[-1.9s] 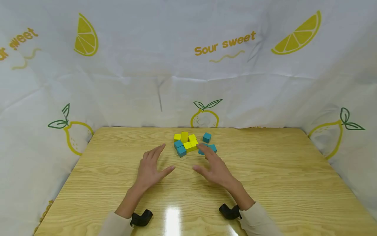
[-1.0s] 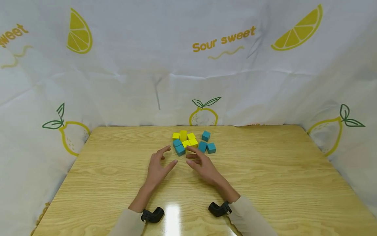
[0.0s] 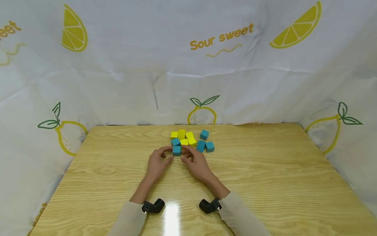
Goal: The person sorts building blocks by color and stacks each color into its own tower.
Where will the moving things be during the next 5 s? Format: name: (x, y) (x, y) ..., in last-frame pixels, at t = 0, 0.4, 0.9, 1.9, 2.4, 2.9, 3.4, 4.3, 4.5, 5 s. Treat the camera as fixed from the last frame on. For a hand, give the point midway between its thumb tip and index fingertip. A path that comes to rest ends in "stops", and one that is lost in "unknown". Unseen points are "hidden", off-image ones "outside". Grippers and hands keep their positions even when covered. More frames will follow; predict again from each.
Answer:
teal cube block: (177, 151) (176, 153) (175, 157) (168, 170) (166, 172) stops
left hand: (177, 153) (176, 153) (175, 157) (169, 171) (167, 174) stops
right hand: (185, 152) (184, 154) (182, 156) (174, 169) (172, 172) (172, 173) (175, 166) (180, 144) stops

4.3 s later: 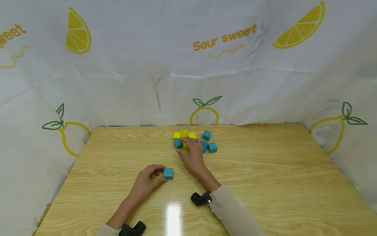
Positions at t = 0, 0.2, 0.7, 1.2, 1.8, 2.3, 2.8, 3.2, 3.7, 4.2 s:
teal cube block: (178, 144) (178, 144) (178, 148) (177, 149) (179, 154) (181, 160) (183, 166) (180, 171) stops
right hand: (182, 145) (181, 144) (180, 145) (180, 149) (181, 154) (183, 160) (186, 167) (184, 172) (182, 173) (182, 174)

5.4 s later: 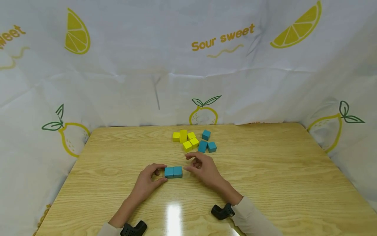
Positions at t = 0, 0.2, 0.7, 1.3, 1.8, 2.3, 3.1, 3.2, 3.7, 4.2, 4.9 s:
teal cube block: (212, 147) (212, 147) (212, 147) (212, 147) (211, 146) (212, 146) (207, 146) (204, 146) (190, 154) (178, 161) (170, 167)
right hand: (189, 163) (199, 155) (214, 146) (216, 146) (215, 148) (217, 146) (211, 146) (209, 147) (196, 155) (184, 161) (177, 165)

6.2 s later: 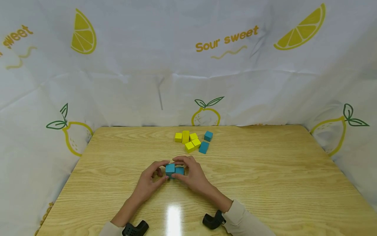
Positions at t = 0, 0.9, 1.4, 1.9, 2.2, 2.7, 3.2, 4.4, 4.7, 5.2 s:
right hand: (177, 168) (177, 168) (176, 168) (176, 168) (176, 168) (184, 160) (205, 145) (217, 136) stops

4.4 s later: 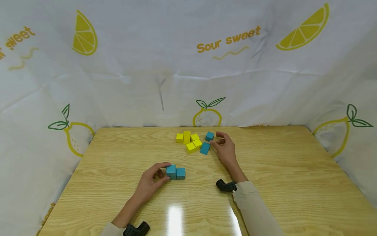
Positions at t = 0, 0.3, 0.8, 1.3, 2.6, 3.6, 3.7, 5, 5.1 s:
teal cube block: (210, 136) (210, 136) (210, 136) (210, 137) (209, 136) (187, 155) (186, 157) (180, 169) (180, 169)
right hand: (218, 137) (218, 137) (216, 137) (217, 137) (215, 138) (194, 156) (193, 157) (187, 170) (187, 170)

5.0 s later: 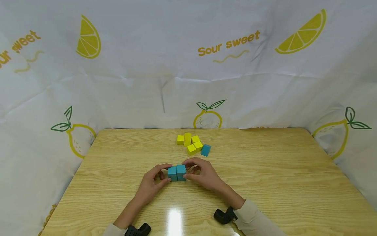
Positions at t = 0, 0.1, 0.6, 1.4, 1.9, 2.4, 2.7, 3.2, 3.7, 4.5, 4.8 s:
teal roof-shaped block: (206, 150) (206, 150) (206, 150) (206, 150) (206, 150) (206, 150) (206, 150) (206, 150) (205, 152) (205, 155) (204, 158)
right hand: (188, 171) (187, 171) (187, 172) (187, 172) (190, 169) (205, 154) (212, 150) (214, 150) (212, 152) (212, 154) (208, 157)

